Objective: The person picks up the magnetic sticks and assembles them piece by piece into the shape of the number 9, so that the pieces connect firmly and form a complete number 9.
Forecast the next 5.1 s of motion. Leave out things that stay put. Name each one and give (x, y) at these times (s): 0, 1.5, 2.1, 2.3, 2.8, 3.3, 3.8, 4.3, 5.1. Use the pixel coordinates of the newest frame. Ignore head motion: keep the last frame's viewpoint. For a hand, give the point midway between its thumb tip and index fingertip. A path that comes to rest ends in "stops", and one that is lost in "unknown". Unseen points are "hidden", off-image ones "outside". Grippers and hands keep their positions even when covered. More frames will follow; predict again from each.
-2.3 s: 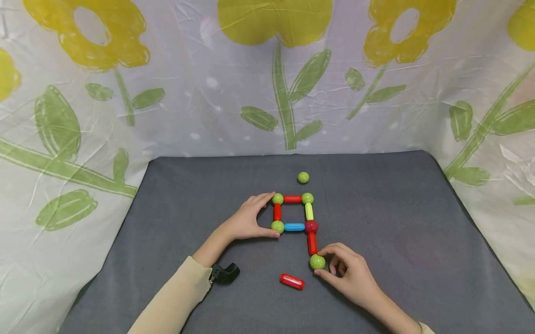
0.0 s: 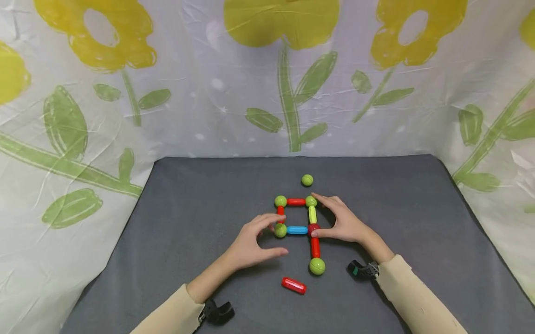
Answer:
red magnetic stick: (294, 286) (296, 264) stops
green magnetic ball: (308, 180) (308, 180) (308, 180) (308, 180) (309, 181) (308, 180) (283, 242) (276, 251) (277, 256)
left hand: (280, 233) (294, 265) (293, 215) (296, 185) (303, 179) (302, 181) (277, 240) (271, 250) (273, 255)
right hand: (305, 212) (305, 211) (305, 210) (305, 210) (306, 210) (306, 210) (306, 210) (304, 215) (295, 259)

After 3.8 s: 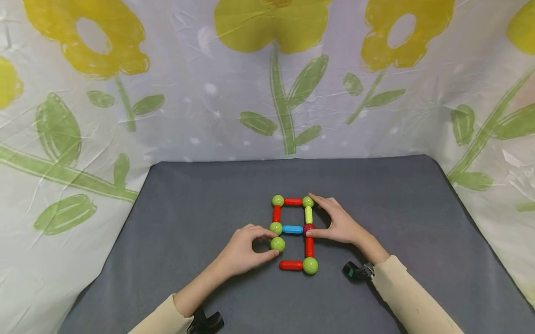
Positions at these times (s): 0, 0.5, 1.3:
green magnetic ball: (278, 244) (271, 253) (273, 258)
left hand: (272, 243) (266, 253) (268, 257)
right hand: (301, 212) (299, 217) (290, 261)

